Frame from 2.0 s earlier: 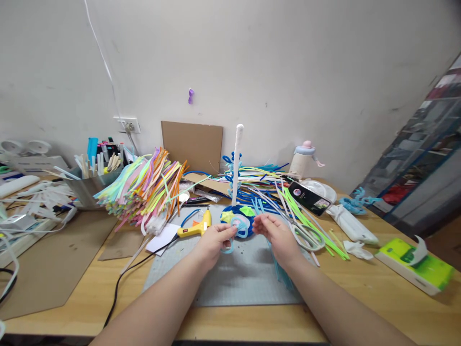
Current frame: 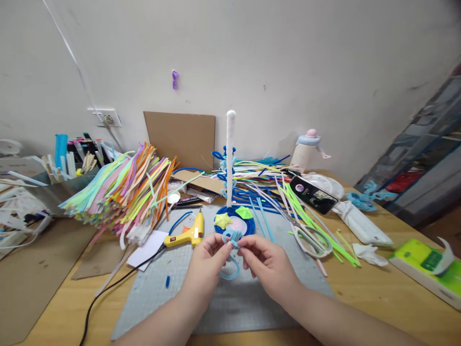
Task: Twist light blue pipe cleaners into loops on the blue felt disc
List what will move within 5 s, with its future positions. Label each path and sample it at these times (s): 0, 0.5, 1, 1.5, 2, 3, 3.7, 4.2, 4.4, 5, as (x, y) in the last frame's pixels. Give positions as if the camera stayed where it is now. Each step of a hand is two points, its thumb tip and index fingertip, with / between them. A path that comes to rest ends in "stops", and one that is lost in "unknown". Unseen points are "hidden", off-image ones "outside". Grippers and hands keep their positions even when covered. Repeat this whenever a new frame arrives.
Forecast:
left hand: (236, 243)/(230, 246) (238, 246)/(230, 252) (237, 248)/(232, 250) (232, 251)/(236, 247) (237, 259)/(244, 252) (243, 251)/(241, 250) (242, 249)/(234, 253) (240, 250)/(231, 255) (240, 251)/(231, 255) (238, 248)/(228, 253)
right hand: (241, 249)/(237, 246) (239, 251)/(237, 250) (239, 249)/(238, 254) (241, 249)/(238, 254) (244, 244)/(243, 248) (245, 253)/(241, 258) (241, 250)/(239, 251) stops

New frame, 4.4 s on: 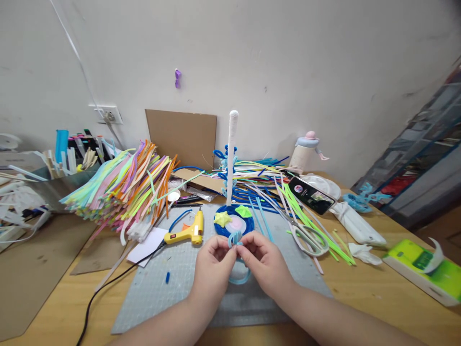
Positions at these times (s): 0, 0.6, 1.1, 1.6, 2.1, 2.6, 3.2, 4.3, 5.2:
looped light blue pipe cleaner: (236, 238) (235, 238) (237, 239) (237, 239) (238, 244) (239, 244) (240, 246) (238, 255) (238, 242)
left hand: (241, 247)/(231, 251) (238, 245)/(229, 250) (240, 247)/(233, 250) (238, 245)/(231, 249) (237, 256)/(241, 239) (236, 256)/(248, 249) (237, 254)/(244, 247) (236, 259)/(245, 257) (241, 247)/(237, 245)
right hand: (238, 247)/(239, 249) (239, 249)/(237, 248) (243, 249)/(239, 250) (240, 247)/(238, 247) (243, 247)/(244, 251) (243, 254)/(245, 255) (240, 248)/(246, 254) (243, 254)/(248, 257) (242, 246)/(248, 250)

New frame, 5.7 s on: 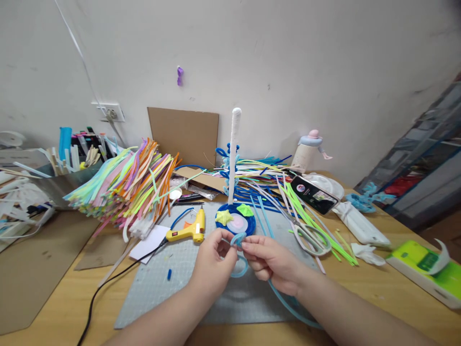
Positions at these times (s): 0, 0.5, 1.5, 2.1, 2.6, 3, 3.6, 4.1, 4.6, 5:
looped light blue pipe cleaner: (238, 240) (240, 240) (245, 248) (234, 241) (235, 242) (240, 243) (239, 249) (241, 245) (241, 248) (239, 254)
left hand: (239, 246)/(236, 244) (237, 249)/(238, 250) (243, 254)/(248, 243) (242, 243)/(237, 244) (242, 243)/(236, 241) (231, 238)/(237, 235) (233, 250)/(240, 252) (237, 250)/(240, 255) (240, 257)/(243, 260) (238, 258)/(240, 261)
right hand: (242, 246)/(250, 252) (243, 246)/(249, 250) (246, 247)/(253, 252) (243, 248)/(239, 250) (242, 242)/(244, 247) (244, 247)/(244, 251) (240, 251)/(242, 255) (241, 253)/(244, 258) (248, 263)/(250, 271) (246, 263)/(246, 271)

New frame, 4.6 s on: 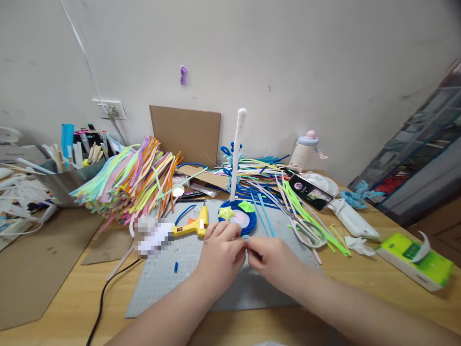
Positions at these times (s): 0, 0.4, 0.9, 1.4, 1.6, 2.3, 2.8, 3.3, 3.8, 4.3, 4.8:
looped light blue pipe cleaner: (246, 240) (244, 245) (247, 242) (245, 251) (245, 243) (246, 256) (251, 250) (248, 280) (241, 234) stops
left hand: (245, 248)/(248, 251) (243, 250)/(245, 252) (245, 250)/(247, 254) (242, 254)/(245, 255) (242, 248)/(243, 252) (244, 258)/(246, 263) (248, 254)/(250, 259) (247, 265)/(250, 268) (248, 243)/(246, 229) (243, 236)/(244, 235) (247, 235)/(244, 240)
right hand: (252, 253)/(255, 261) (251, 254)/(251, 261) (248, 250)/(254, 254) (254, 262)/(251, 266) (247, 251)/(251, 259) (254, 263)/(253, 267) (254, 256)/(257, 263) (264, 274)/(260, 277) (251, 243)/(250, 248) (246, 239)/(245, 239) (251, 233)/(251, 235)

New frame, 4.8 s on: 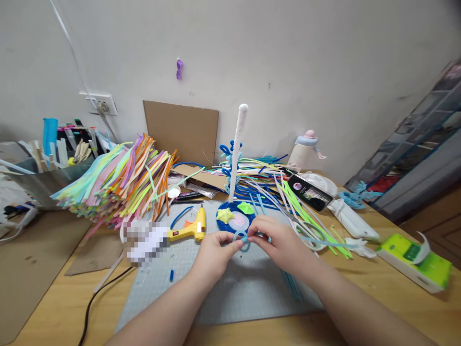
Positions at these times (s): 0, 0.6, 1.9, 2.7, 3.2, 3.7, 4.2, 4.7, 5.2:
looped light blue pipe cleaner: (243, 239) (244, 245) (251, 255) (249, 251) (249, 252) (248, 253) (250, 253) (249, 245) (252, 247)
left hand: (248, 241)/(245, 245) (247, 244)/(246, 251) (252, 245)/(252, 236) (253, 244)/(245, 239) (251, 243)/(243, 246) (247, 244)/(243, 248) (247, 245)/(246, 249) (243, 240)/(243, 241) (248, 246)/(246, 245)

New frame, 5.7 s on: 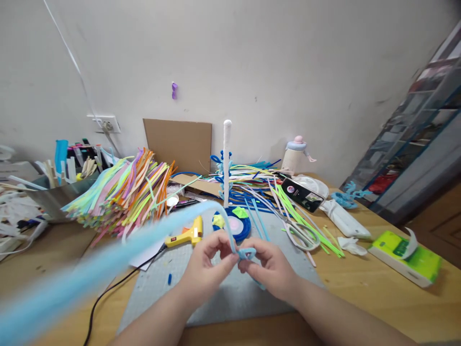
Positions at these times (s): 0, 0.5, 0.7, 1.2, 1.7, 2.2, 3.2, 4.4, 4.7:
looped light blue pipe cleaner: (243, 254) (238, 248) (240, 243) (240, 244) (237, 249) (241, 246) (240, 244) (241, 251) (247, 264)
left hand: (239, 255)/(236, 255) (232, 243)/(230, 244) (234, 250)/(234, 250) (231, 251)/(232, 250) (229, 239)/(226, 240) (238, 246)/(234, 249) (230, 250)/(235, 237) (235, 241)/(237, 238) (242, 257)/(243, 256)
right hand: (241, 265)/(243, 263) (239, 251)/(236, 254) (242, 247)/(239, 242) (239, 251)/(238, 251) (236, 257)/(236, 257) (239, 253)/(238, 254) (241, 249)/(239, 247) (242, 253)/(238, 258) (245, 254)/(236, 264)

